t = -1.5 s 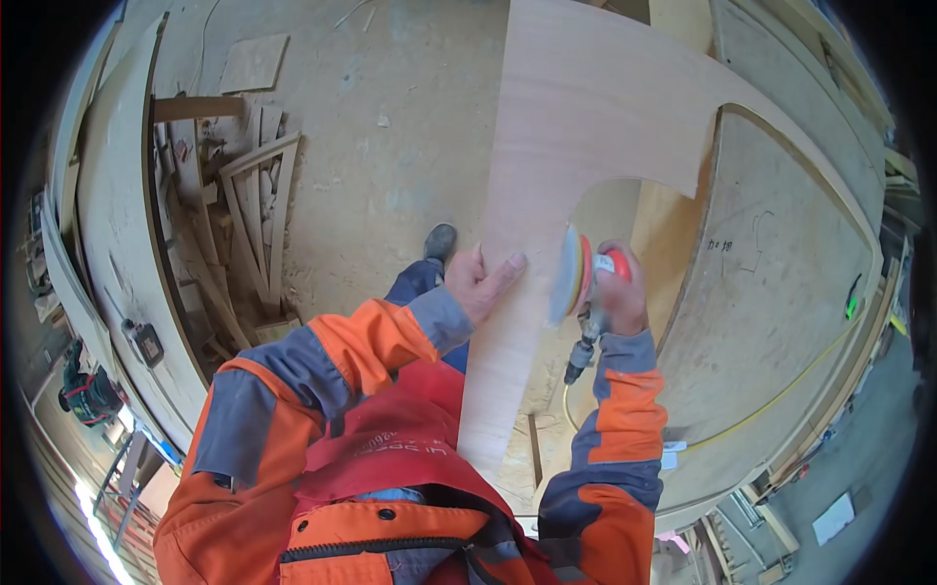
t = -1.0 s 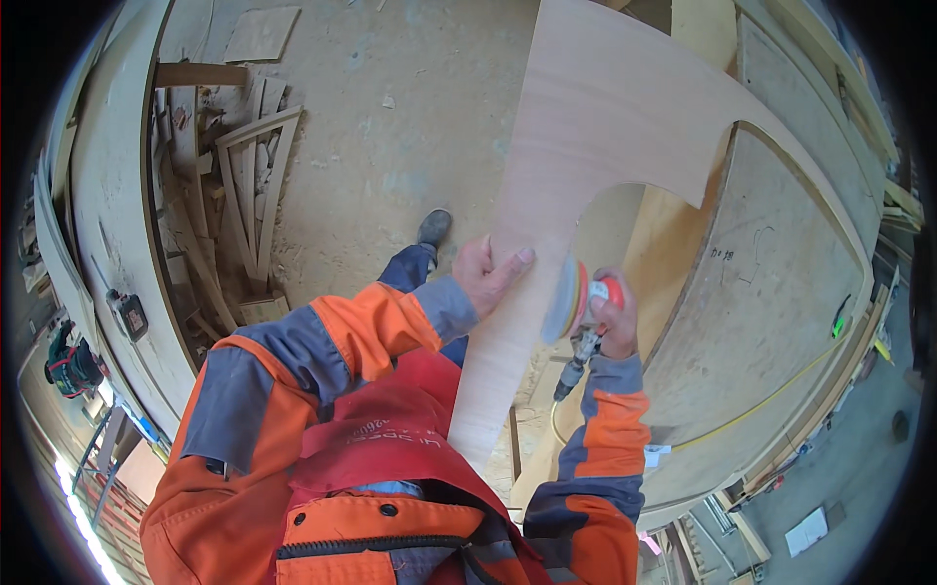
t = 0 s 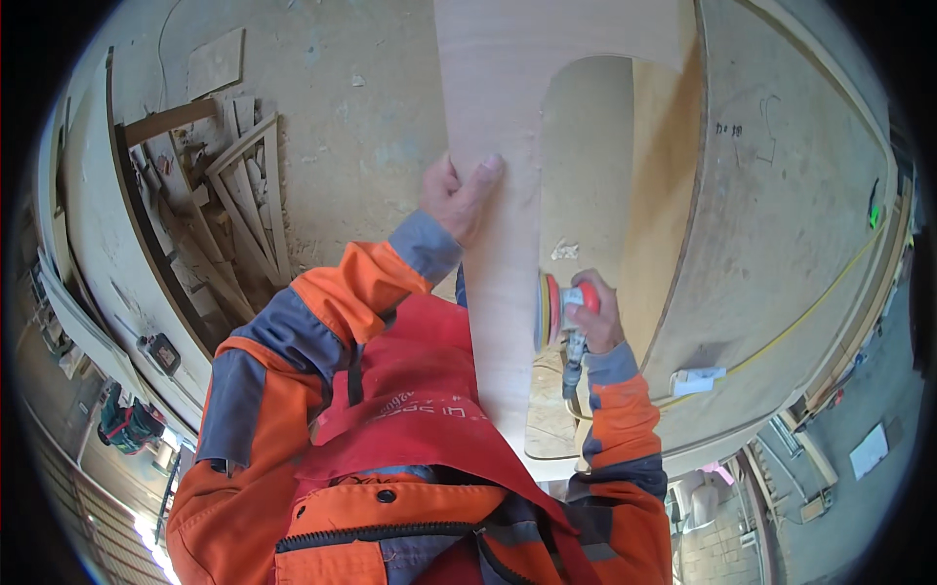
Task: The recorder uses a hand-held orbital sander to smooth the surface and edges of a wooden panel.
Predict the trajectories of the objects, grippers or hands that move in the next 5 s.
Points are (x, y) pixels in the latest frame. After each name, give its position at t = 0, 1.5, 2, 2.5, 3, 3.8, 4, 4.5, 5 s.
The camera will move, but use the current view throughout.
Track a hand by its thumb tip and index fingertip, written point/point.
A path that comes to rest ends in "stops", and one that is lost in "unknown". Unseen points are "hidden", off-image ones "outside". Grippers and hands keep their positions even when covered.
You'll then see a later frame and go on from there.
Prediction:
red and silver orbital sander: (565, 309) (560, 259) (563, 308) (580, 230) (583, 232) (563, 321) (551, 377) (551, 381) (555, 371)
right hand: (573, 303)/(577, 284) (573, 277)/(577, 255) (573, 314)/(577, 294) (595, 237)/(595, 218) (596, 244)/(596, 220) (572, 327)/(575, 306) (559, 374)/(563, 353) stops

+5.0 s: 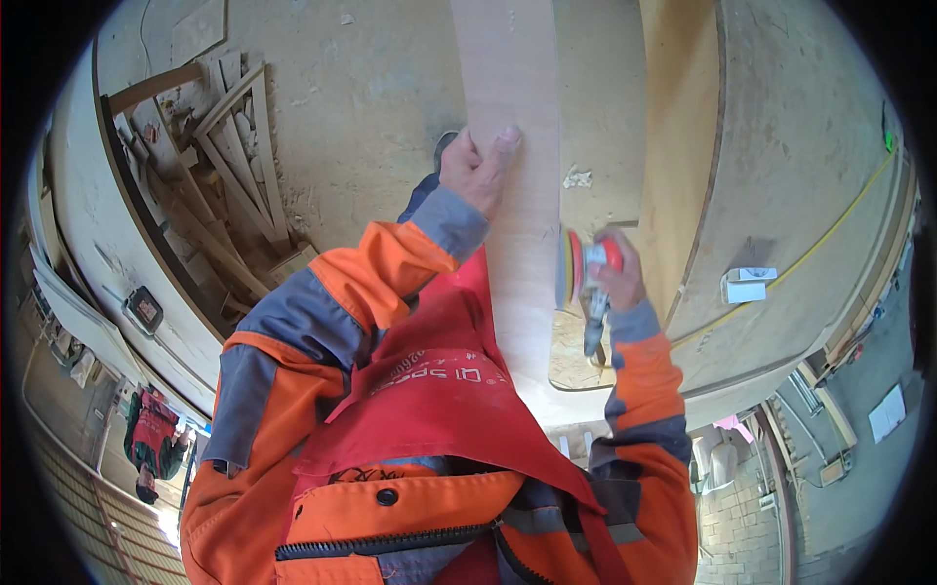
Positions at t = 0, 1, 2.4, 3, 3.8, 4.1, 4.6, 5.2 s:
red and silver orbital sander: (589, 265) (573, 262) (558, 352) (557, 353) (557, 353) (558, 346) (560, 350) (571, 319)
left hand: (513, 130)/(513, 129) (498, 116)/(501, 114) (471, 102)/(468, 103) (471, 104)/(471, 105) (460, 102)/(459, 104) (470, 111)/(467, 110) (476, 115)/(472, 110) (495, 128)/(496, 117)
right hand: (595, 267)/(598, 244) (588, 271)/(591, 250) (567, 351)/(573, 334) (567, 357)/(573, 339) (567, 353)/(571, 335) (568, 351)/(573, 331) (570, 353)/(575, 334) (579, 331)/(581, 310)

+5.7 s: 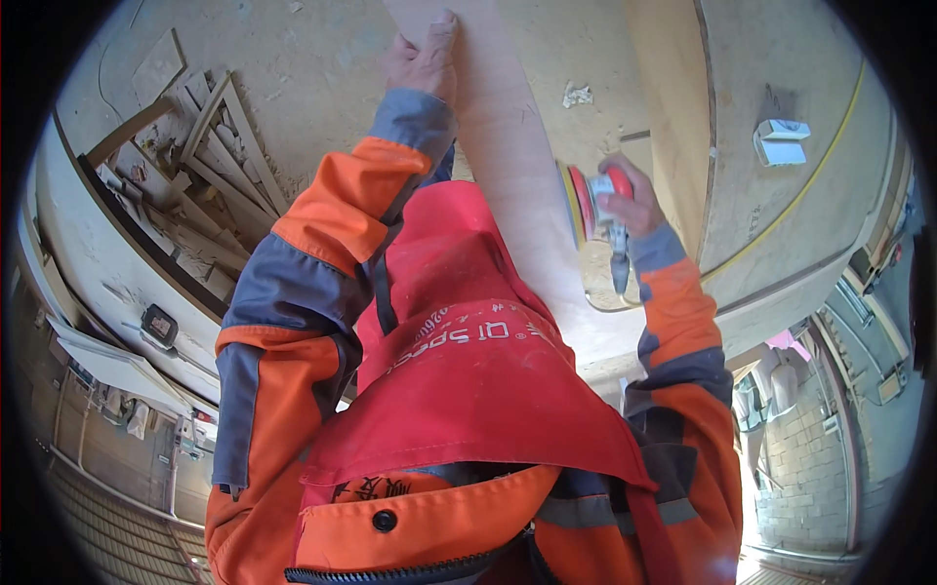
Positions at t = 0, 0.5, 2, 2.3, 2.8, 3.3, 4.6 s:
red and silver orbital sander: (594, 197) (594, 186) (599, 202) (575, 106) (564, 126) (594, 260) (606, 234)
left hand: (436, 19)/(432, 14) (448, 17)/(444, 20) (449, 16)/(449, 17) (448, 18)/(451, 20) (433, 20)/(434, 17) outside outside
right hand: (606, 206)/(606, 183) (605, 190)/(602, 165) (602, 186)/(599, 158) (593, 116)/(589, 92) (584, 131)/(583, 113) (605, 253)/(608, 243) (609, 227)/(612, 224)

